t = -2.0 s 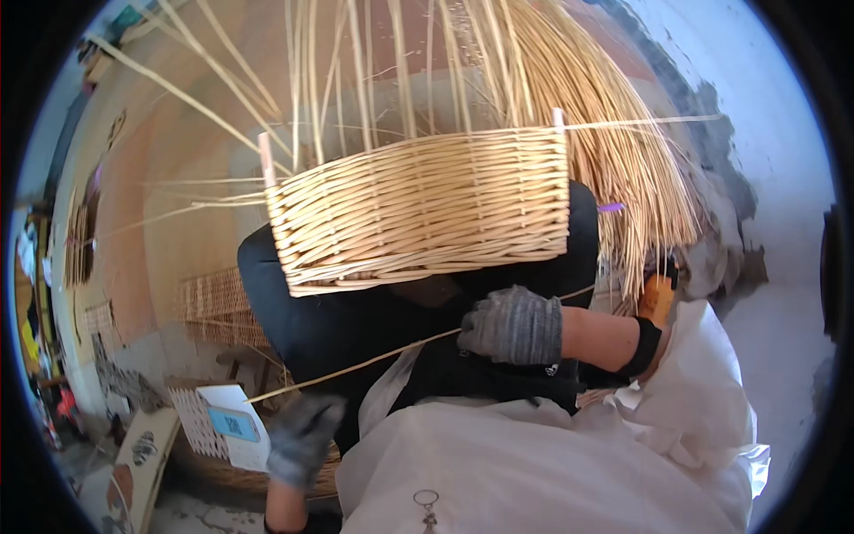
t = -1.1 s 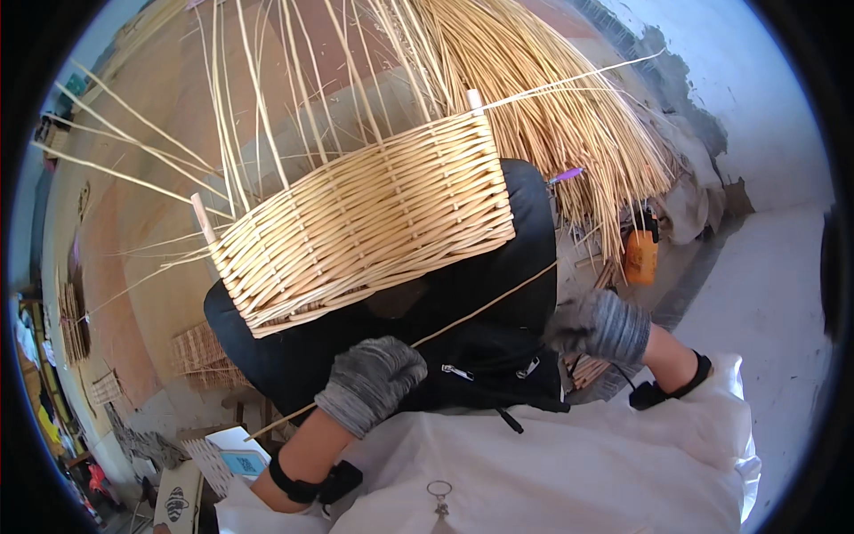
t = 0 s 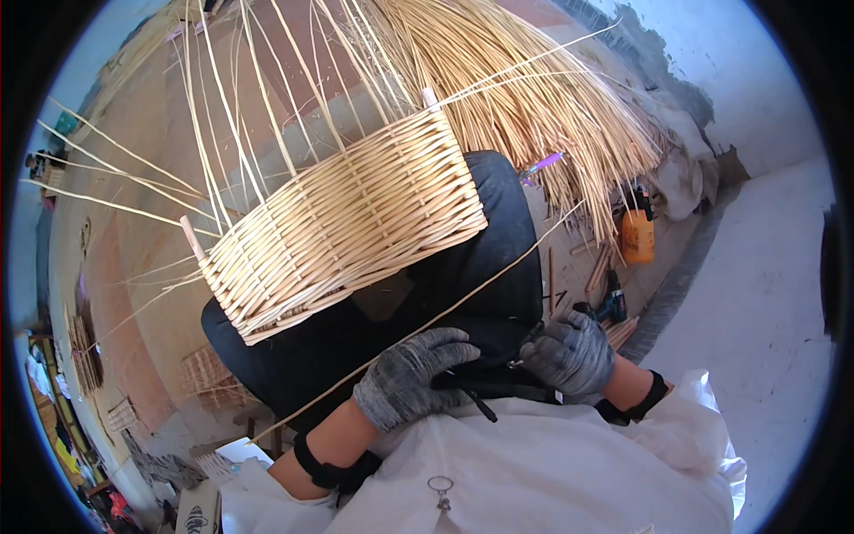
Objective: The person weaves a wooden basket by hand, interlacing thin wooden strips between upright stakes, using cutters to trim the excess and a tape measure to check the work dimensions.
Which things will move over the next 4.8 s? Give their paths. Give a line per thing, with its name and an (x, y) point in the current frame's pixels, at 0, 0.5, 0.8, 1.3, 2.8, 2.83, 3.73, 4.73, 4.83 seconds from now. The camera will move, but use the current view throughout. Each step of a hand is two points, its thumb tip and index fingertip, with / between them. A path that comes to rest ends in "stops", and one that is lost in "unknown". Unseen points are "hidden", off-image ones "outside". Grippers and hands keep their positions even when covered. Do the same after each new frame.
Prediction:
woven wicker basket with upright stakes: (347, 224) (347, 224) (347, 224) (347, 224) (347, 224) (347, 224) (341, 255) (337, 246) (338, 249)
long loose willow rod: (427, 324) (427, 324) (427, 324) (427, 324) (427, 324) (427, 324) hidden outside outside
left hand: (464, 400)/(473, 353) (450, 397)/(436, 329) (341, 459)/(338, 446) (360, 488)/(364, 485) (398, 387)/(397, 362) (393, 381)/(391, 355) (376, 246)/(343, 206) (255, 532)/(247, 525) outside
right hand: (536, 369)/(524, 354) (501, 376)/(487, 365) (478, 321)/(470, 313) (389, 359)/(402, 348) (453, 344)/(450, 330) (456, 338)/(451, 325) (425, 189)/(432, 153) (444, 230)/(421, 215) (433, 272)/(411, 255)

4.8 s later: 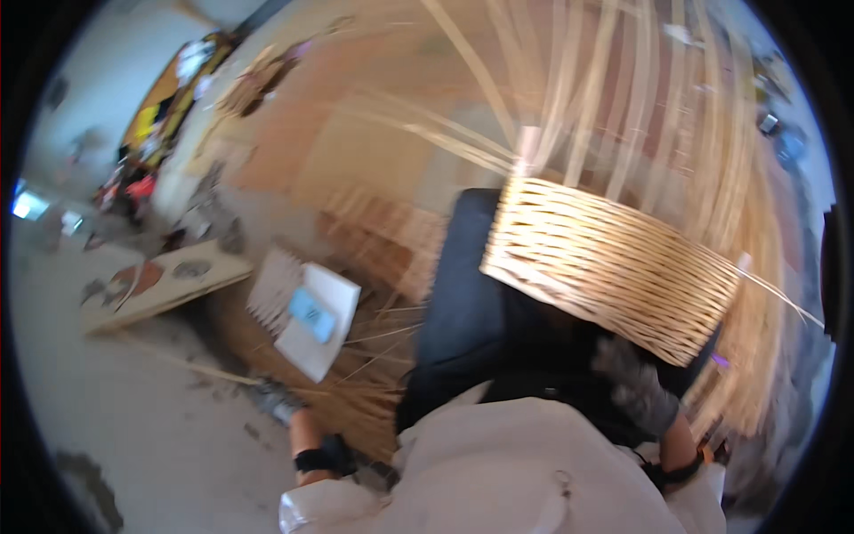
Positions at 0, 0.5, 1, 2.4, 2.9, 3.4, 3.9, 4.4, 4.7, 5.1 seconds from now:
woven wicker basket with upright stakes: (610, 267) (609, 258) (617, 266) (686, 225) (636, 270) (637, 276) (626, 273) (632, 277) (643, 285) (633, 276)
long loose willow rod: (213, 372) (263, 398) hidden hidden hidden hidden hidden hidden hidden hidden
left hand: (256, 371)/(255, 364) (300, 395)/(298, 391) (348, 313)/(340, 297) (636, 127)/(615, 78) (603, 192)/(580, 180) (598, 195)/(584, 174) (598, 182)/(602, 173) (588, 185)/(589, 162) (638, 204)/(635, 198) (594, 145)/(589, 148)
right hand: (650, 351)/(640, 325) (697, 329)/(679, 328) (743, 330)/(732, 322) (765, 253)/(787, 238) (699, 289)/(716, 285) (583, 178)/(600, 174) (650, 168)/(649, 167) (708, 216)/(698, 209) (687, 218)/(680, 187) (592, 228)/(615, 181)

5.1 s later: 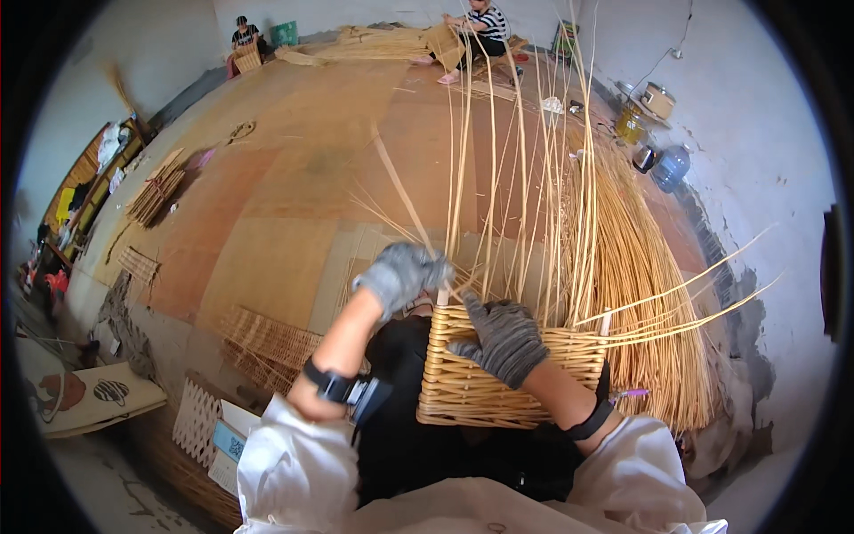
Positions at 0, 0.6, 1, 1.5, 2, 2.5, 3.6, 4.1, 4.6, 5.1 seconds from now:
woven wicker basket with upright stakes: (507, 367) (511, 370) (528, 357) (492, 334) (483, 362) (513, 368) (529, 368) (538, 363) (481, 371) (460, 364)
purple-handled cutters: (632, 392) (632, 392) (632, 392) (632, 392) (632, 392) (616, 395) (598, 360) (593, 376) (577, 378) (617, 388)
thin willow strip end: hidden hidden hidden (696, 328) (696, 328) (696, 328) (696, 328) (696, 328) (706, 346) (107, 381)
left hand: (447, 269)/(445, 270) (457, 321)/(450, 296) (426, 296)/(413, 288) (365, 332)/(350, 313) (546, 344)/(561, 307) (557, 356)/(553, 317) (598, 334)/(605, 328) (607, 287)/(616, 284) (626, 330)/(624, 317) (162, 411)/(162, 405)
right hand: (455, 342)/(473, 293) (466, 342)/(480, 300) (518, 324)/(550, 291) (588, 339)/(618, 293) (574, 362)/(581, 332) (611, 396)/(618, 391) (593, 394)/(628, 363) (586, 395)/(605, 377) (572, 392)/(587, 382) (602, 396)/(596, 399)

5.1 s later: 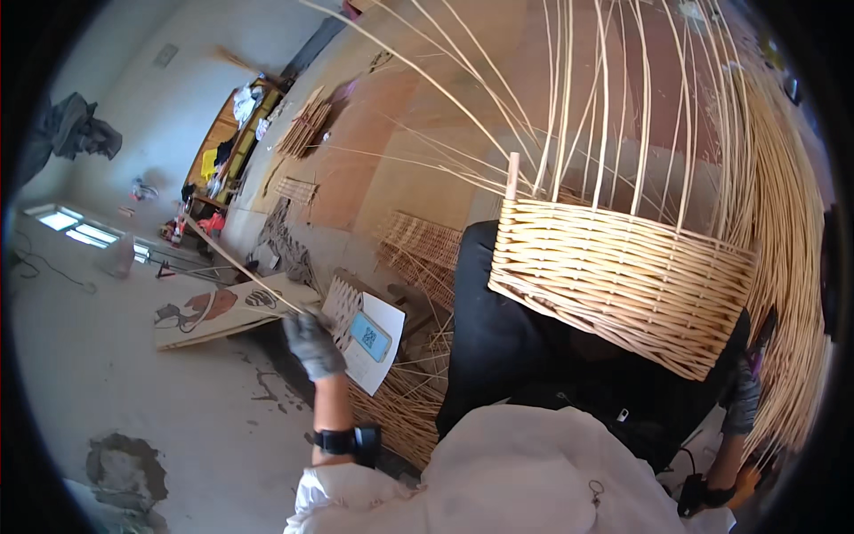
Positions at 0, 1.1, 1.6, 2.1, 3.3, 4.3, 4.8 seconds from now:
woven wicker basket with upright stakes: (617, 280) (588, 276) (589, 284) (588, 279) (660, 227) (658, 216) (654, 217)
purple-handled cutters: (757, 354) (756, 355) (733, 321) (745, 322) hidden hidden hidden
left hand: (307, 301)/(308, 296) (716, 279)/(715, 234) (709, 266)/(715, 256) (711, 243)/(711, 230) (520, 154)/(516, 195) (509, 94)/(518, 135) (524, 132)/(507, 137)
right hand: (741, 358)/(735, 360) (732, 366)/(740, 353) (716, 340)/(739, 322) (726, 336)/(738, 330) (796, 194)/(790, 206) (792, 313)/(798, 298) (784, 318)/(795, 285)

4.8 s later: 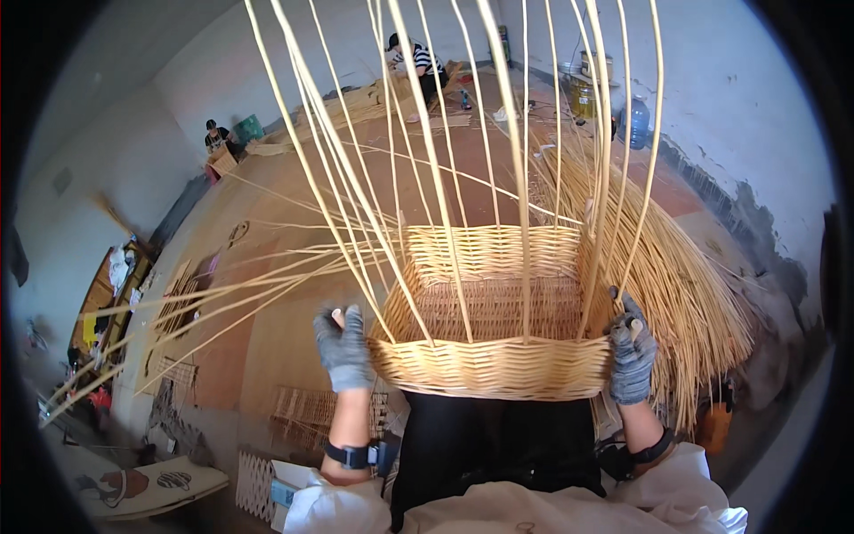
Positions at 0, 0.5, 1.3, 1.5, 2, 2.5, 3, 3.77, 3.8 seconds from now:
woven wicker basket with upright stakes: (491, 320) (486, 342) (507, 336) (490, 354) (494, 321) (512, 321) (513, 347) (516, 364) (513, 366)
left hand: (360, 306)/(349, 312) (550, 403)/(545, 373) (453, 334)/(440, 293) (499, 356)/(504, 323) (358, 268)/(388, 271) (382, 266)/(400, 264) (373, 261)/(396, 266) (465, 344)/(449, 331) (468, 343)/(450, 328)
right hand: (617, 325)/(622, 294) (642, 307)/(626, 304) (633, 260)/(646, 237) (570, 287)/(575, 256) (553, 222)/(559, 226) (563, 227)/(564, 243) (590, 256)/(589, 264) (523, 329)/(507, 318) (524, 337)/(508, 325)

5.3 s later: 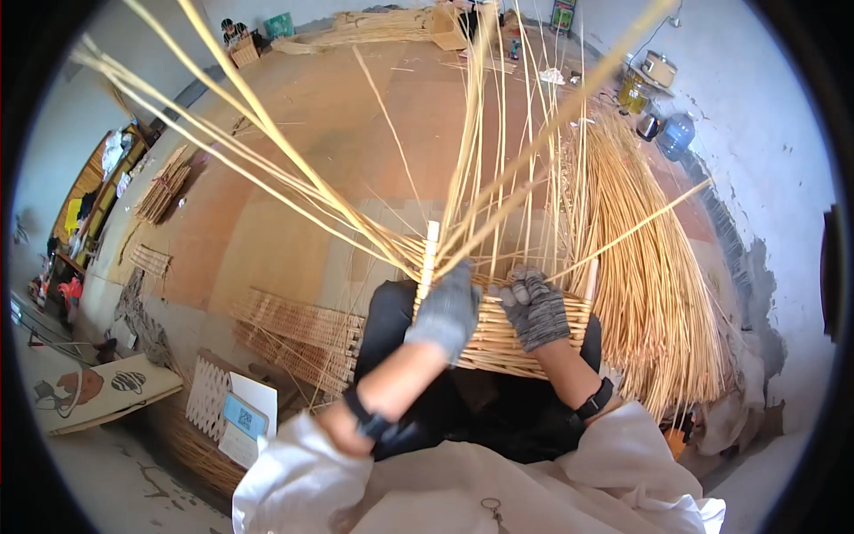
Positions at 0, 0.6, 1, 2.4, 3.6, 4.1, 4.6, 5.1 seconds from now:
woven wicker basket with upright stakes: (504, 327) (496, 323) (489, 327) (486, 328) (492, 341) (477, 327) (493, 324) (481, 329)
left hand: (470, 286)/(467, 274) (466, 280)/(451, 283) (462, 280)/(444, 284) (520, 295)/(495, 292) (442, 309)/(427, 290) (451, 294)/(430, 274) (443, 295)/(425, 272) (451, 283)/(428, 257)
right hand: (519, 284)/(515, 284) (491, 242)/(488, 231) (560, 248)/(555, 240) (613, 234)/(615, 223) (435, 310)/(435, 301) (389, 254)/(408, 250) (511, 266)/(501, 272) (514, 276)/(512, 268)

